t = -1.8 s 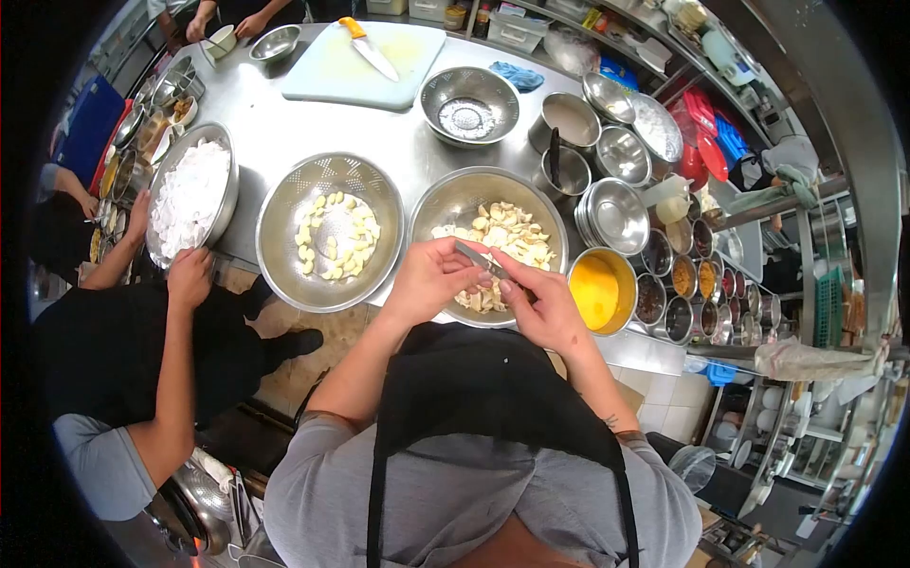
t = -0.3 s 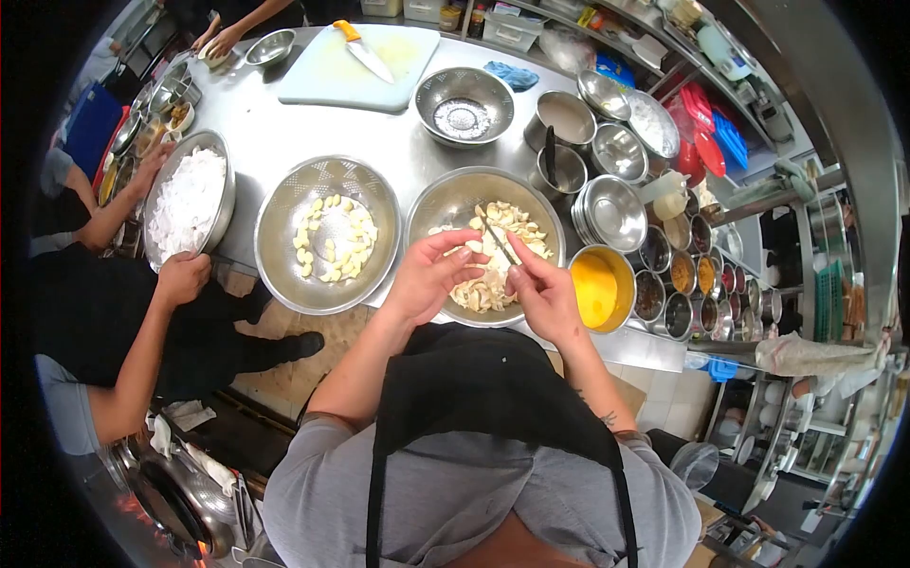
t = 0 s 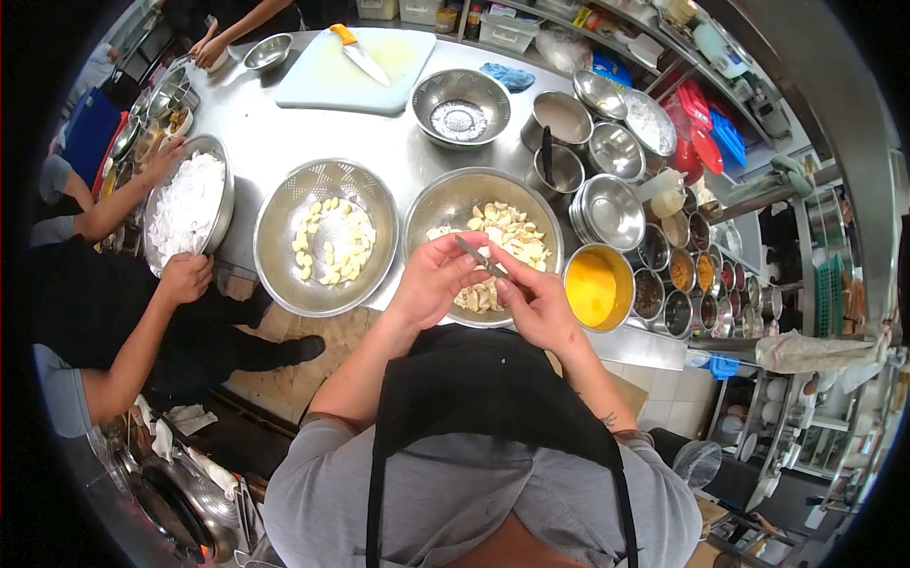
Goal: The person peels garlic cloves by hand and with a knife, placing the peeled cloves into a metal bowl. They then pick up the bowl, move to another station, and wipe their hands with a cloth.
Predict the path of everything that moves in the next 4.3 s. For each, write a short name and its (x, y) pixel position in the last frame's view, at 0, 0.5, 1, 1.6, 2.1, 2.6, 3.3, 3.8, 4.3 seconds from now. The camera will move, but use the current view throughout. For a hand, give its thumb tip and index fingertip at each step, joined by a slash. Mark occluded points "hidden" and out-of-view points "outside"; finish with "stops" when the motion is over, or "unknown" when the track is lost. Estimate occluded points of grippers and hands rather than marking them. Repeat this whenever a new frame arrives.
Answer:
small paring knife with yellow handle: (493, 268) (489, 273) (478, 260) (485, 267) (498, 264) (507, 262) (521, 273) stops
garlic clove: (482, 254) (477, 259) (472, 252) (478, 254) (463, 253) hidden hidden hidden hidden
left hand: (471, 255)/(481, 240) (474, 268)/(476, 250) (467, 258)/(469, 243) (471, 264)/(467, 236) (453, 260)/(456, 233) (347, 236)/(344, 228) (453, 236)/(457, 228) (463, 230)/(459, 224) (445, 262)/(451, 257)
right hand: (502, 286)/(495, 249) (501, 288)/(489, 251) (499, 286)/(484, 257) (499, 285)/(488, 251) (510, 263)/(500, 243) (511, 263)/(504, 251) (525, 264)/(525, 262) stops

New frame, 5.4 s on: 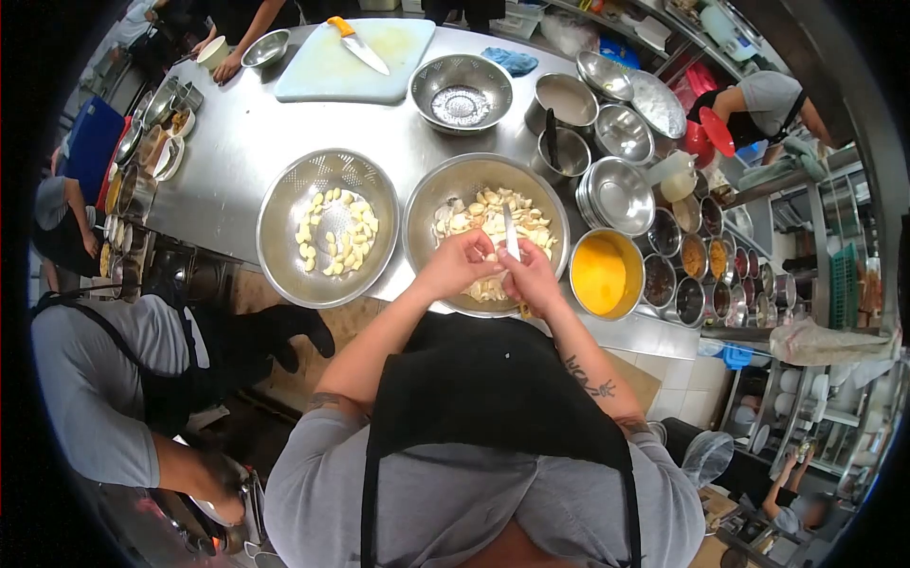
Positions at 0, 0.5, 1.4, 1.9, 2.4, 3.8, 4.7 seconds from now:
small paring knife with yellow handle: (513, 247) (506, 265) (505, 257) (497, 262) (501, 274) hidden hidden
left hand: (494, 268)/(488, 260) (488, 270)/(486, 261) (503, 295)/(499, 274) (481, 271)/(479, 265) (486, 277)/(486, 268) (505, 260)/(508, 256) (495, 274)/(494, 280)
right hand: (502, 253)/(502, 249) (495, 273)/(488, 266) (493, 271)/(488, 265) (486, 275)/(480, 265) (488, 279)/(487, 284) (526, 255)/(515, 272) (511, 271)/(499, 274)

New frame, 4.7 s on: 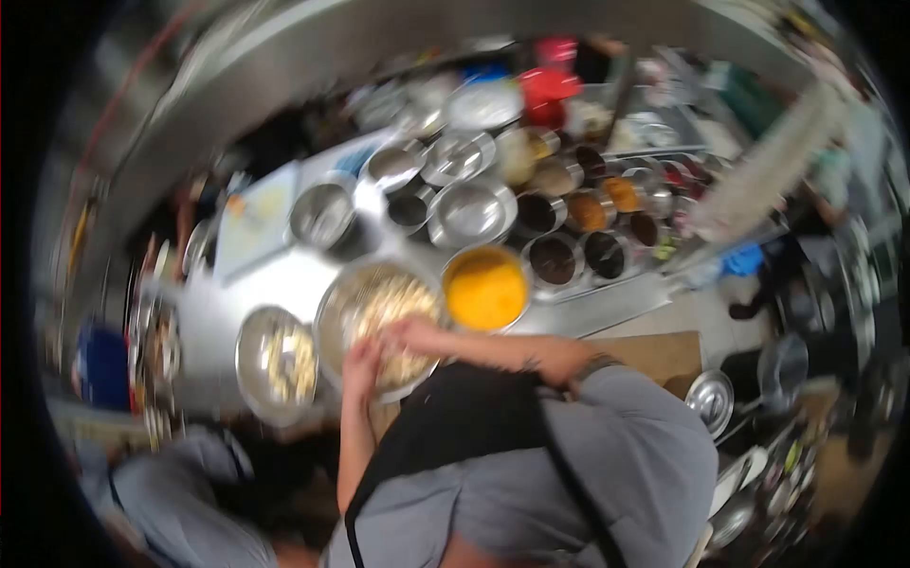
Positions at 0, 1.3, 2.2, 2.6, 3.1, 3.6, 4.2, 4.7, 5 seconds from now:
small paring knife with yellow handle: hidden (376, 349) (371, 335) (376, 331) (382, 327) (381, 324) (363, 339) (375, 333) (382, 329)
left hand: (380, 343)/(383, 348) (382, 357)/(378, 357) (373, 343)/(367, 341) (368, 351)/(366, 338) (369, 354)/(360, 339) (355, 342)/(355, 330) (361, 340)/(361, 329) stops
right hand: (388, 335)/(384, 341) (382, 356)/(380, 355) (378, 339)/(368, 336) (377, 348)/(368, 348) (387, 328)/(388, 340) (381, 333)/(370, 319) (378, 344)/(365, 333) (387, 322)/(379, 321) (394, 332)/(392, 338)

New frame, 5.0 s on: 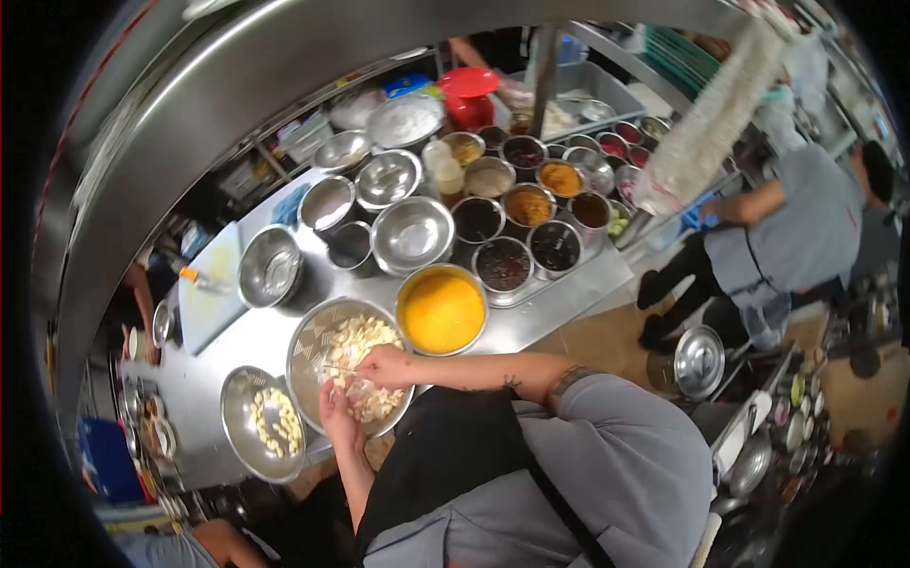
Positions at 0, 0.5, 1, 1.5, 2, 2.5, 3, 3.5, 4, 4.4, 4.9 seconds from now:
garlic clove: (340, 382) (343, 373) (340, 369) (338, 365) (335, 361) (339, 367) (335, 369) stops
left hand: (338, 389)/(333, 378) (345, 377)/(344, 369) (346, 371)/(347, 366) (348, 363)/(352, 361) (337, 365)/(336, 358) (334, 373)/(334, 361) (334, 377)/(331, 365) (345, 380)/(338, 375) (345, 378)/(341, 369) (343, 377)/(339, 363) (341, 384)/(336, 367)
right hand: (361, 373)/(362, 378) (361, 380)/(350, 375) (363, 376)/(351, 376) (362, 369)/(352, 368) (350, 366)/(337, 359) (351, 366)/(340, 365) (353, 357)/(349, 360) (352, 379)/(334, 365) (350, 372)/(338, 367) stops

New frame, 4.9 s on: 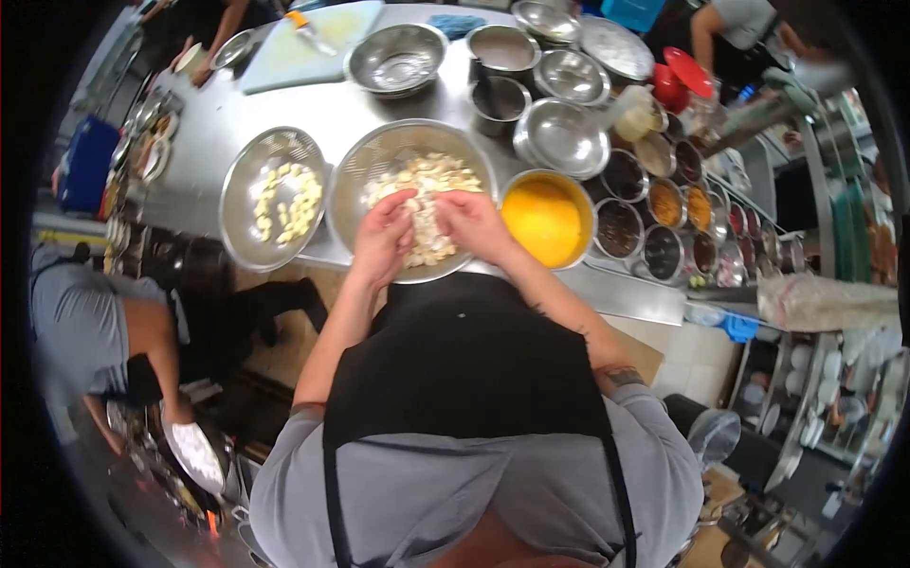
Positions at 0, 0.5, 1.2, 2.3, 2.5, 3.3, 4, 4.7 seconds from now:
small paring knife with yellow handle: (435, 196) (441, 196) (433, 199) (427, 206) (426, 207) (419, 208) stops
right hand: (437, 205)/(425, 201) (448, 203)/(448, 198) (438, 210)/(435, 192) (433, 218)/(424, 204) (434, 214)/(426, 203) (432, 220)/(423, 196) (432, 216)/(422, 196) (427, 219)/(415, 191)

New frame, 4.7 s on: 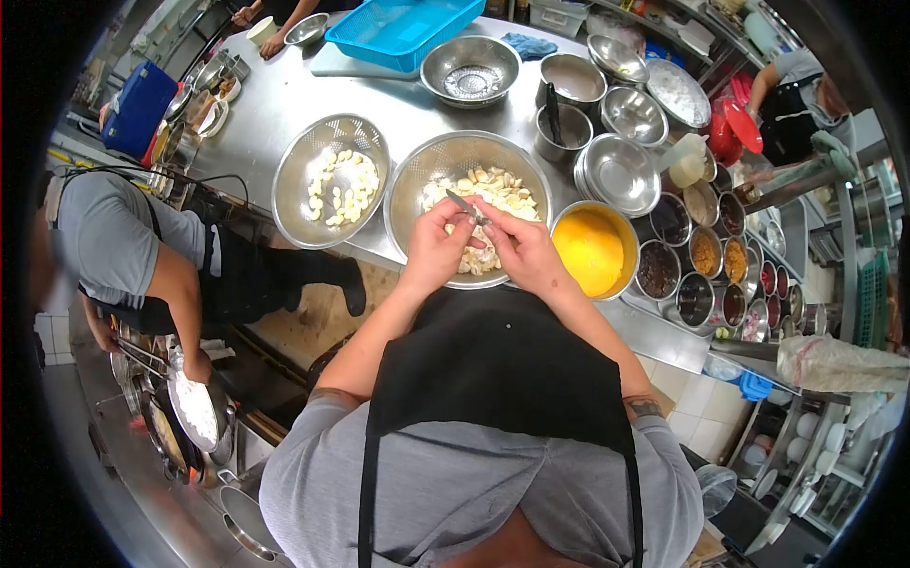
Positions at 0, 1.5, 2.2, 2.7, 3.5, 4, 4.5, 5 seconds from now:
small paring knife with yellow handle: (479, 217) (482, 206) (495, 219) (493, 227) (489, 219) (492, 225) (507, 219) (503, 220)
garlic clove: (473, 212) (475, 207) (400, 184) hidden hidden hidden hidden hidden
left hand: (474, 217)/(483, 203) (468, 211)/(473, 201) (396, 189)/(401, 175) (413, 206)/(413, 189) (452, 223)/(459, 220) (461, 228)/(471, 224) (431, 208)/(437, 196) (461, 229)/(471, 223)
right hand: (489, 230)/(482, 201) (495, 221)/(489, 203) (496, 226)/(491, 218) (496, 231)/(492, 218) (492, 231)/(486, 221) (497, 222)/(491, 220) (500, 232)/(498, 207) (501, 235)/(502, 208)

